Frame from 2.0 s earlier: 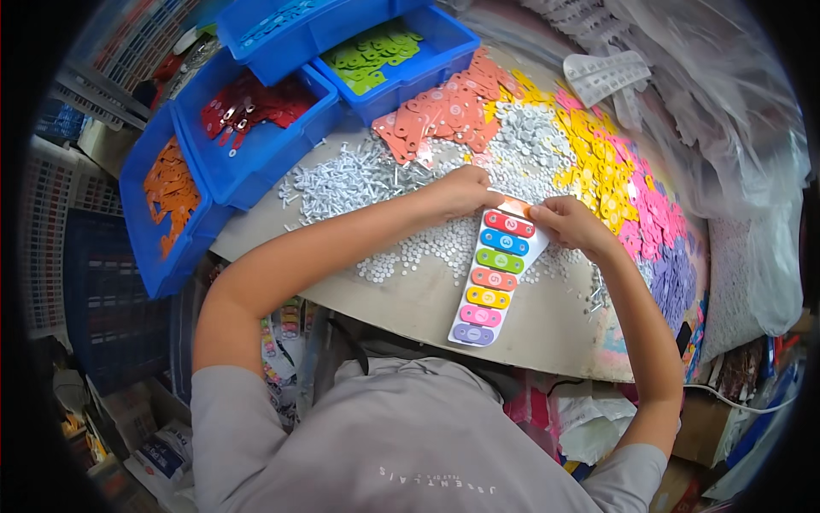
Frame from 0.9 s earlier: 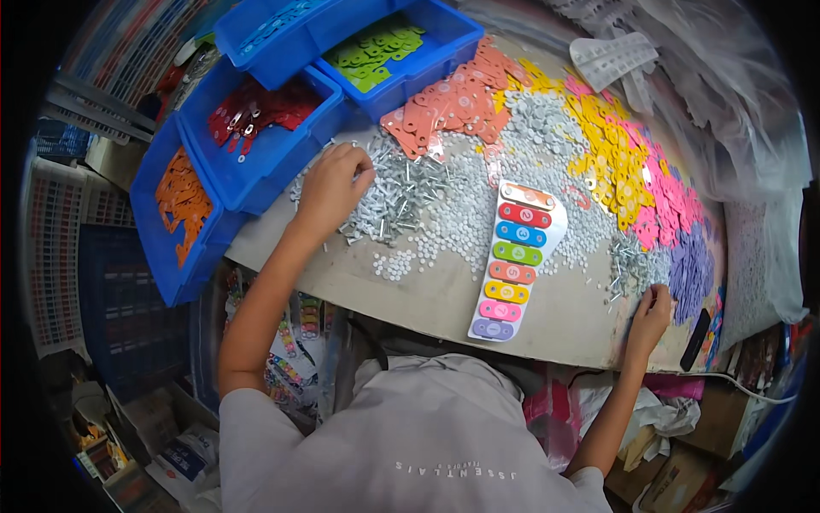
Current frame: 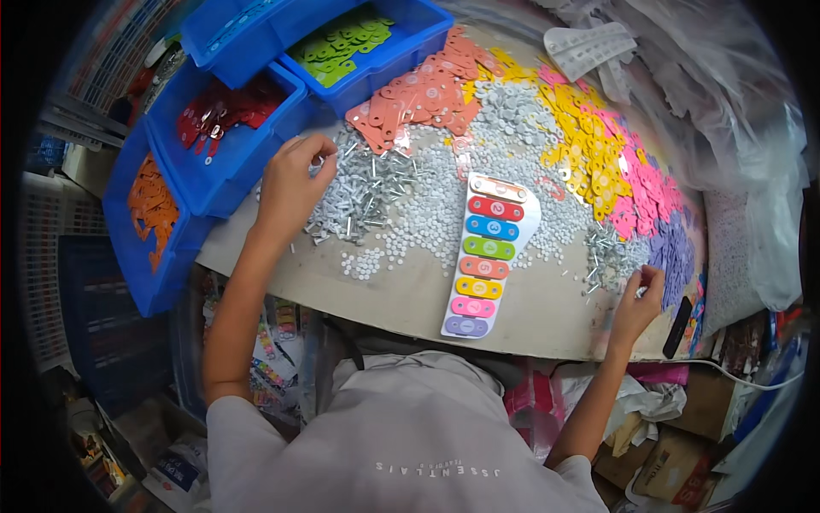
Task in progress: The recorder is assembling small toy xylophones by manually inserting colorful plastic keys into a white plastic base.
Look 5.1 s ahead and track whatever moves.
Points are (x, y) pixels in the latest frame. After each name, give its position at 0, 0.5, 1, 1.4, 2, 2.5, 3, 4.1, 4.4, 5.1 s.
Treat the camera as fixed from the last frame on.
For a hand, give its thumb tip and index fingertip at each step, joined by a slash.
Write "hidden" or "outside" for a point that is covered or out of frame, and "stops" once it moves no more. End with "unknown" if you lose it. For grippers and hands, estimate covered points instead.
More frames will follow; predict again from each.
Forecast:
left hand: (332, 160)/(332, 151) (471, 205)/(472, 204) (481, 205)/(472, 191) (492, 202)/(472, 192) (477, 203)/(460, 187) (356, 178)/(350, 175) (344, 166)/(343, 161) (468, 220)/(469, 220) (474, 215)/(458, 192) (480, 223)/(464, 200)
right hand: (635, 270)/(638, 268) (532, 212)/(538, 209) (520, 209)/(538, 202) (512, 206)/(523, 207) (530, 212)/(539, 203) (628, 282)/(634, 276) (629, 278)/(630, 281) (517, 235)/(517, 237) (519, 228)/(534, 210) (503, 226)/(522, 204)

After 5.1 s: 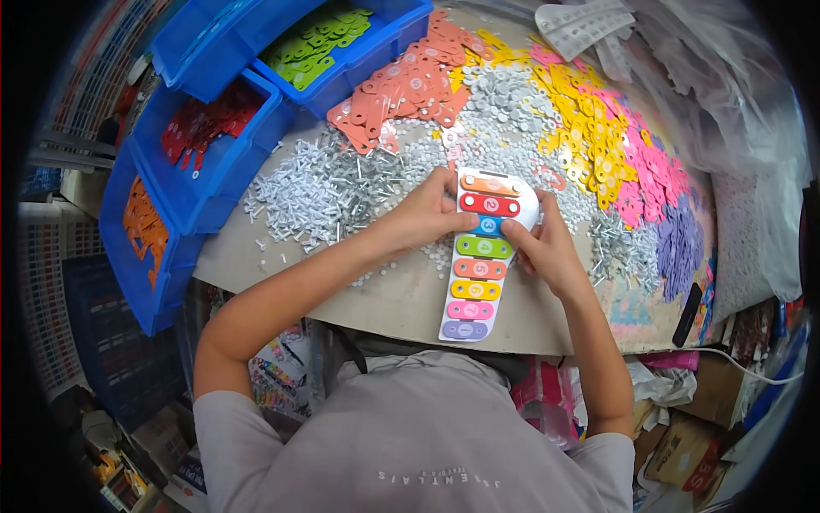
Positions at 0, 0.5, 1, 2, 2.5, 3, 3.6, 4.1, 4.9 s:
left hand: (478, 219)/(460, 194) (427, 204)/(420, 184) (336, 197)/(333, 191) (426, 227)/(432, 220) (469, 242)/(457, 221) (473, 246)/(457, 229) (423, 226)/(417, 211) (337, 220)/(334, 215) (405, 241)/(402, 238)
right hand: (502, 221)/(522, 196) (581, 234)/(594, 214) (633, 266)/(635, 259) (522, 251)/(520, 253) (510, 247)/(519, 256) (501, 246)/(497, 246) (591, 247)/(586, 245) (633, 277)/(633, 275) (558, 280)/(555, 279)

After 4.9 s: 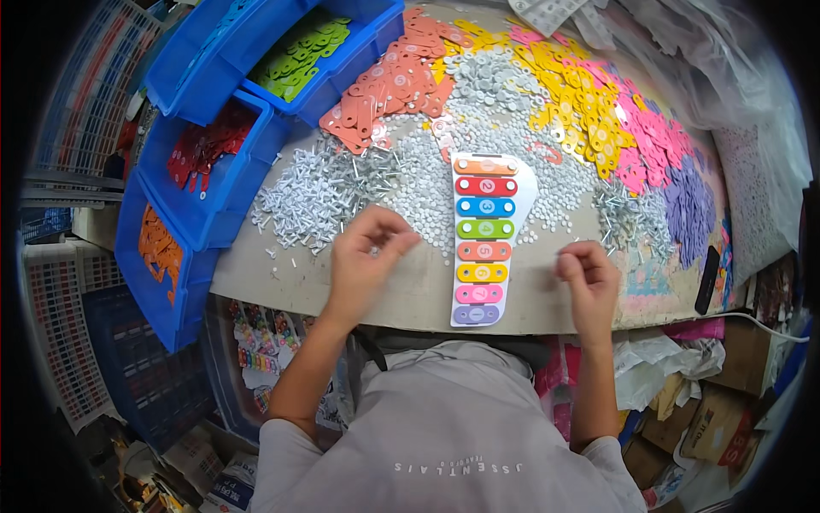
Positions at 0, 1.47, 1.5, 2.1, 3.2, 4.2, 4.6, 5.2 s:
left hand: (407, 232)/(405, 229) (490, 250)/(471, 217) (490, 249)/(471, 218) (326, 215)/(323, 209) (424, 270)/(426, 255) (467, 276)/(455, 245) (473, 278)/(462, 261) (474, 277)/(464, 263)
right hand: (567, 255)/(564, 255) (502, 248)/(505, 269) (502, 248)/(504, 268) (650, 242)/(653, 240) (524, 270)/(531, 266) (500, 276)/(513, 268) (494, 278)/(498, 264) (502, 272)/(502, 258)

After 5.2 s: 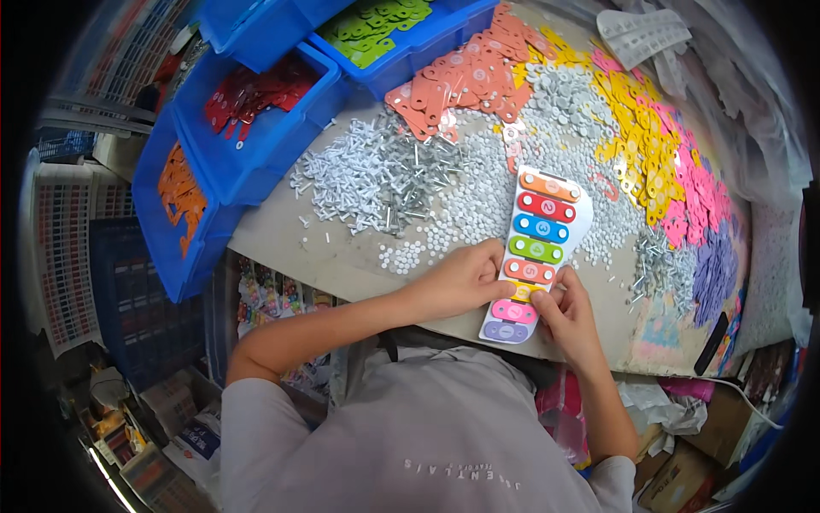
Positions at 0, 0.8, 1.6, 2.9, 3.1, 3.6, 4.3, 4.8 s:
left hand: (509, 291)/(501, 274) (367, 213)/(369, 207) (485, 310)/(491, 302) (504, 310)/(507, 270) (503, 307)/(508, 265) (406, 257)/(403, 250) (354, 220)/(352, 212) (475, 329)/(478, 319)
right hand: (536, 291)/(538, 277) (671, 289)/(674, 287) (671, 301)/(669, 301) (521, 311)/(519, 315) (516, 308)/(513, 315) (664, 302)/(671, 295) (558, 334)/(560, 337) (522, 333)/(534, 327)

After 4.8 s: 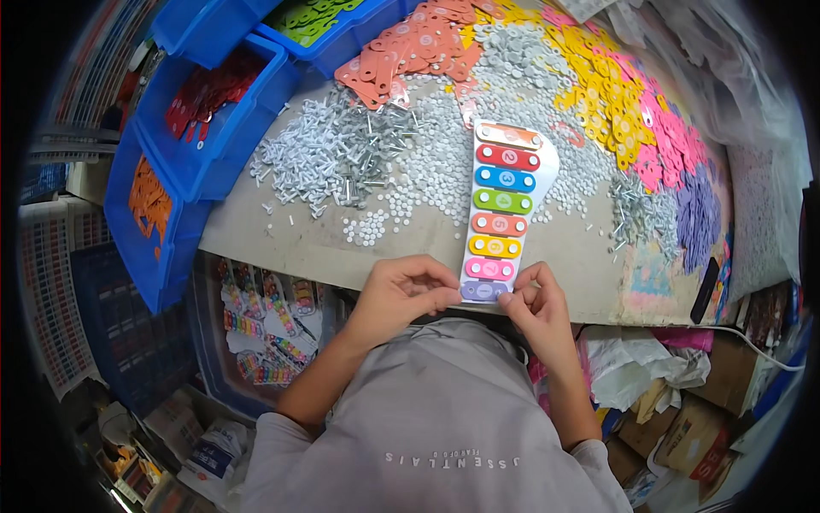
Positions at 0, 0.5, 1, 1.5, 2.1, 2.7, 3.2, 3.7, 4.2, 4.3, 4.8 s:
toy xylophone with colorful keys: (501, 213) (501, 213) (502, 212) (508, 214) (249, 318) (276, 348) hidden hidden hidden hidden hidden
white plastic xylophone base: outside outside outside outside outside outside outside outside outside (606, 4) (513, 216)
left hand: (452, 296)/(455, 284) (470, 296)/(473, 289) (487, 291)/(466, 241) (491, 283)/(484, 257) (309, 321)/(267, 316) (297, 348)/(280, 347) (405, 278)/(406, 269) (416, 257)/(421, 251) (413, 260)/(415, 255) (404, 255)/(402, 242) (488, 323)/(502, 277)
right hand: (504, 295)/(516, 288) (505, 294)/(513, 280) (505, 291)/(506, 278) (513, 284)/(510, 266) (389, 344)/(369, 329) (430, 265)/(427, 261) (460, 251)/(458, 245) (569, 17)/(576, 14) (627, 26)/(638, 30) (642, 50)/(656, 41) (502, 148)/(496, 137)

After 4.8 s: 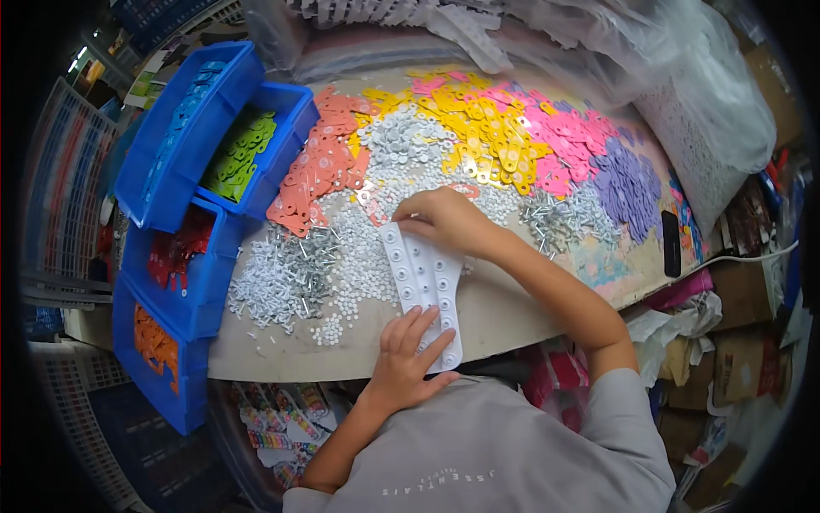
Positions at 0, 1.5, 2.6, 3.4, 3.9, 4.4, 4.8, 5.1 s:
left hand: (454, 372)/(447, 332) (320, 248)/(317, 244) (409, 241)/(403, 235) (339, 243)/(334, 240) (338, 244)/(331, 242) (408, 261)/(406, 254) (404, 269)/(411, 258) (406, 277)/(416, 260)
right hand: (405, 230)/(399, 223) (515, 239)/(512, 230) (429, 231)/(416, 215) (552, 242)/(552, 236) (535, 237)/(534, 228) (434, 275)/(436, 263) (431, 281)/(434, 272) (429, 283)/(430, 275)

